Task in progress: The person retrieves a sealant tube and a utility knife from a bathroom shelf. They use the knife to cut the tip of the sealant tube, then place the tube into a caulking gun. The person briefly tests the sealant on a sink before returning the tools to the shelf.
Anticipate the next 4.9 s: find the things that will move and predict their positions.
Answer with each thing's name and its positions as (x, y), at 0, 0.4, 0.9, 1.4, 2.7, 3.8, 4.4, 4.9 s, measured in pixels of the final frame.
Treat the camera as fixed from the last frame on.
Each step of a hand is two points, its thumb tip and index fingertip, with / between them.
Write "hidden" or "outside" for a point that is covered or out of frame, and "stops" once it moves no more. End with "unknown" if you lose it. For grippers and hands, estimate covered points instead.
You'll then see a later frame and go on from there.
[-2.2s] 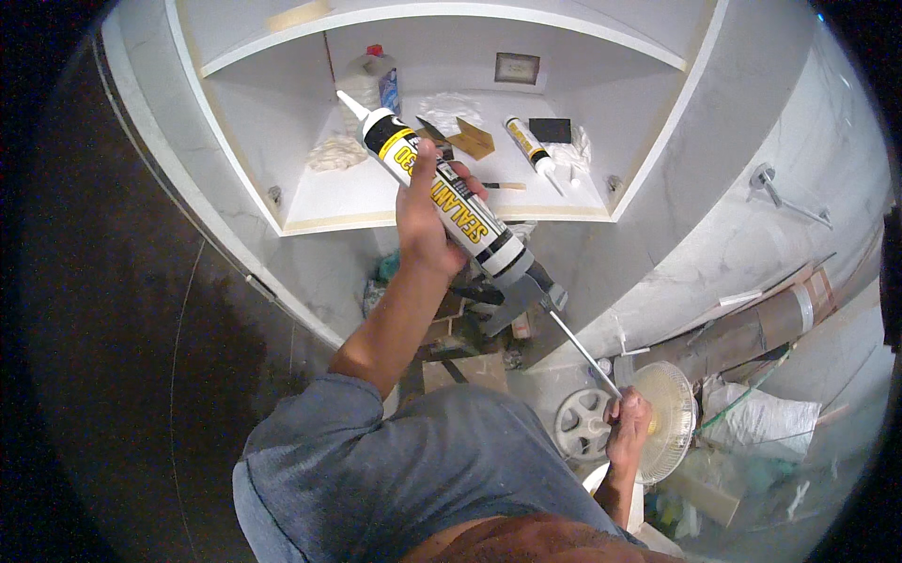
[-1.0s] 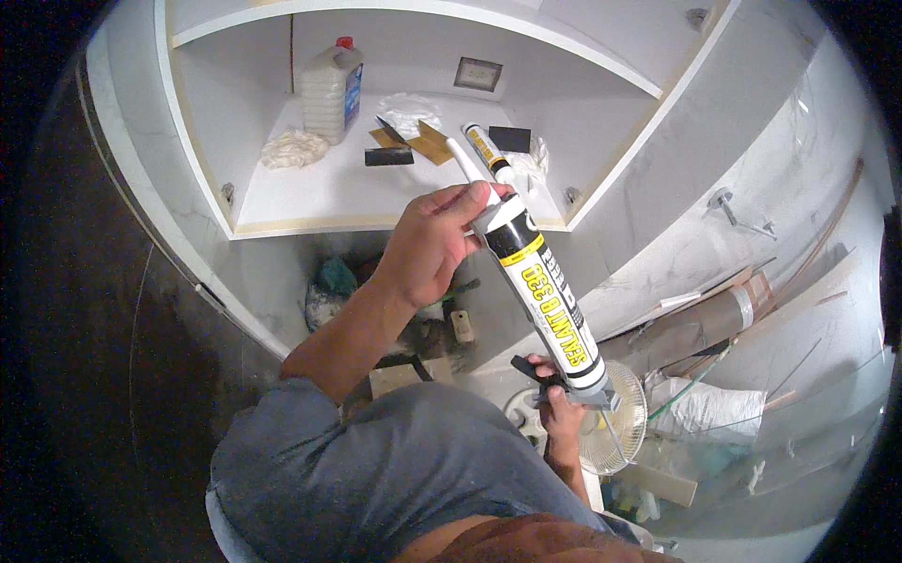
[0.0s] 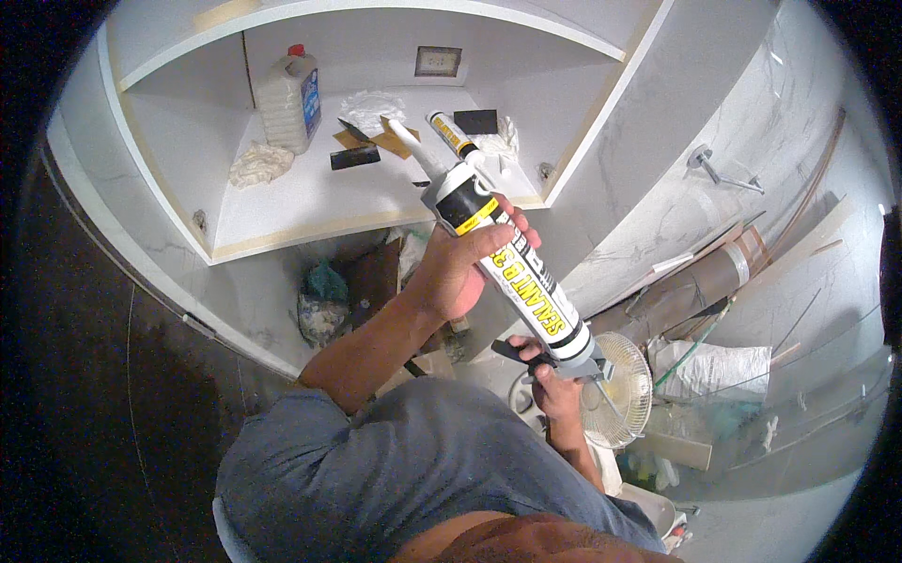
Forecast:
grey caulking gun loaded with sealant: (516, 273) (517, 273) (505, 284) (503, 282) (513, 275) (521, 281) (435, 319) (459, 366)
left hand: (500, 229)/(509, 206) (487, 249)/(516, 205) (491, 281)/(497, 238) (492, 276)/(494, 238) (509, 262)/(507, 227) (520, 269)/(517, 236) (445, 317)/(461, 287) (442, 390)/(459, 371)
right hand: (541, 366)/(531, 347) (535, 371)/(529, 353) (538, 382)/(528, 351) (560, 379)/(523, 357) (558, 363)/(527, 384) (564, 367)/(529, 384) (511, 439)/(505, 447) outside

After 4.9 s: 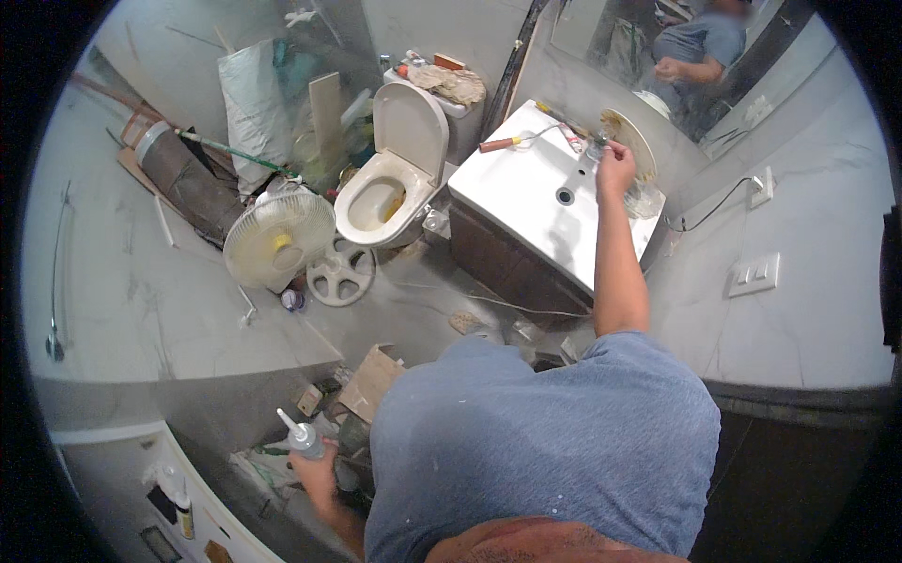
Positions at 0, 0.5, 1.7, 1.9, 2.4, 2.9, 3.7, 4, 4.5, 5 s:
grey caulking gun loaded with sealant: (306, 442) (356, 440) (393, 438) (400, 427) (399, 433) (321, 494) outside outside hidden hidden
left hand: (334, 444)/(311, 437) (381, 442)/(358, 441) (407, 429)/(394, 429) (419, 431)/(404, 429) (419, 430)/(397, 432) (341, 481)/(315, 474) (256, 559)/(246, 559) outside unknown
right hand: (599, 145)/(606, 145) (596, 141)/(602, 153) (564, 168)/(568, 165) (597, 166)/(617, 134) (528, 171)/(534, 163) (385, 302)/(377, 296) unknown

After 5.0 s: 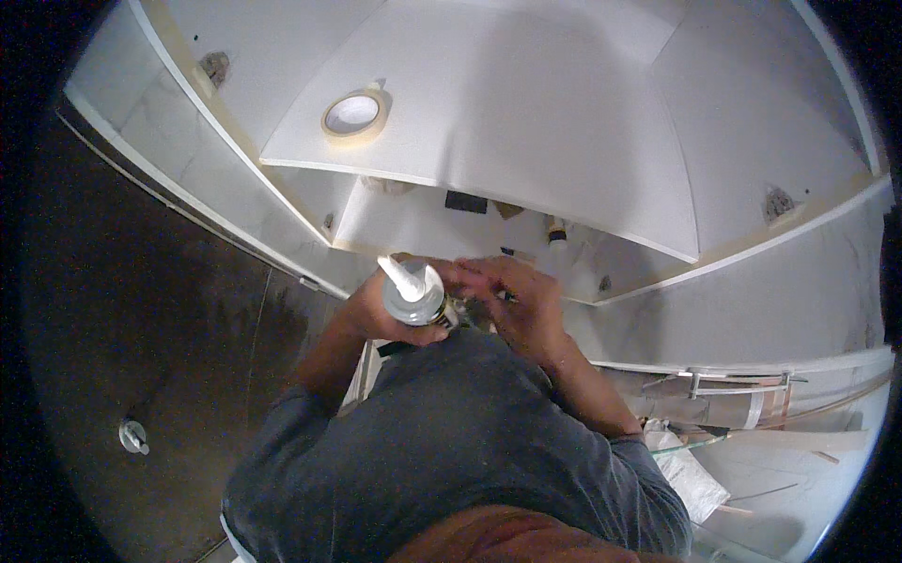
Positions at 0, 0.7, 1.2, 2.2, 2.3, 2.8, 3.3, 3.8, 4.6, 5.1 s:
grey caulking gun loaded with sealant: (420, 303) (395, 251) (434, 234) (438, 233) (438, 233) (438, 233) (438, 233) (438, 233) (430, 240) (444, 230)
loose white sealant tube: (555, 232) (555, 232) (555, 232) (555, 232) (555, 232) (555, 232) (555, 232) (555, 214) (559, 203) (562, 213)
black rectangular sanding pad: (576, 205) (576, 205) (576, 205) (576, 205) (576, 205) (576, 205) (587, 190) (519, 189) stops
left hand: (442, 338)/(468, 283) (401, 245)/(396, 227) (399, 286)/(404, 282) (387, 305)/(400, 308) (410, 319)/(427, 325) (400, 450)/(402, 450) (407, 442)/(406, 441) (394, 438)/(397, 441) (459, 261)/(436, 265) (480, 269)/(446, 246)
right hand: (476, 290)/(466, 264) (416, 294)/(423, 253) (456, 254)/(452, 227) (407, 344)/(387, 330) (432, 343)/(420, 336) (596, 187)/(609, 175) (587, 190)/(603, 169) (556, 239)/(565, 215) (587, 208)/(583, 202) (586, 222)/(589, 213)

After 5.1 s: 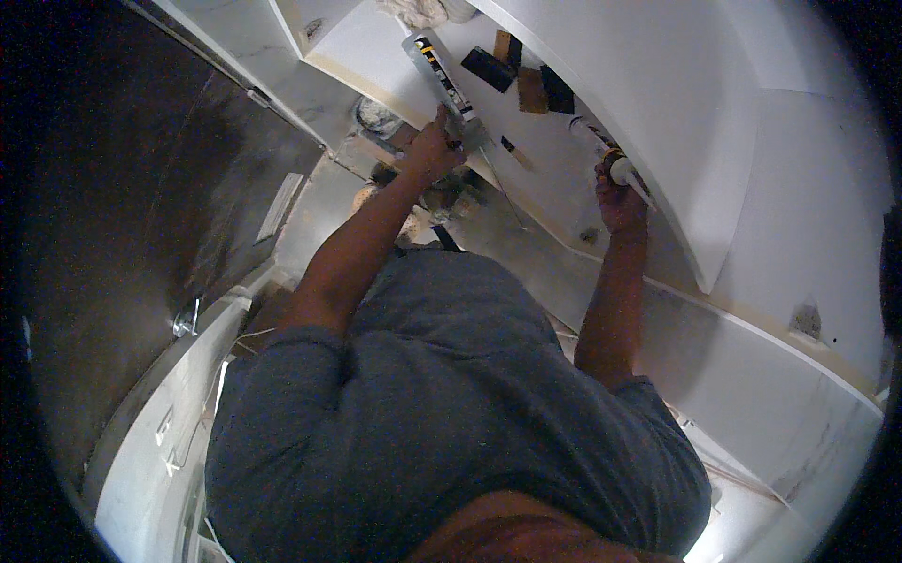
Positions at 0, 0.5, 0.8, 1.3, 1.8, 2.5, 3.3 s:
grey caulking gun loaded with sealant: (445, 89) (467, 70) (467, 81) (467, 81) (467, 81) hidden hidden
loose white sealant tube: (600, 146) (598, 176) (578, 206) (372, 257) (318, 376) (298, 370) (390, 492)
small knife with pale handle: (516, 153) (516, 153) (514, 167) (510, 190) (506, 214) (349, 242) (287, 331)
left hand: (465, 150)/(438, 108) (497, 135)/(483, 90) (524, 190)/(543, 144) (377, 268)/(364, 238) (337, 374)/(321, 379) (313, 318)/(315, 314) (393, 494)/(396, 487)
right hand: (607, 166)/(613, 158) (634, 178)/(612, 169) (589, 162)/(553, 165) (560, 199)/(572, 194) (503, 225)/(506, 209) (352, 260)/(349, 254) (298, 335)/(297, 339)

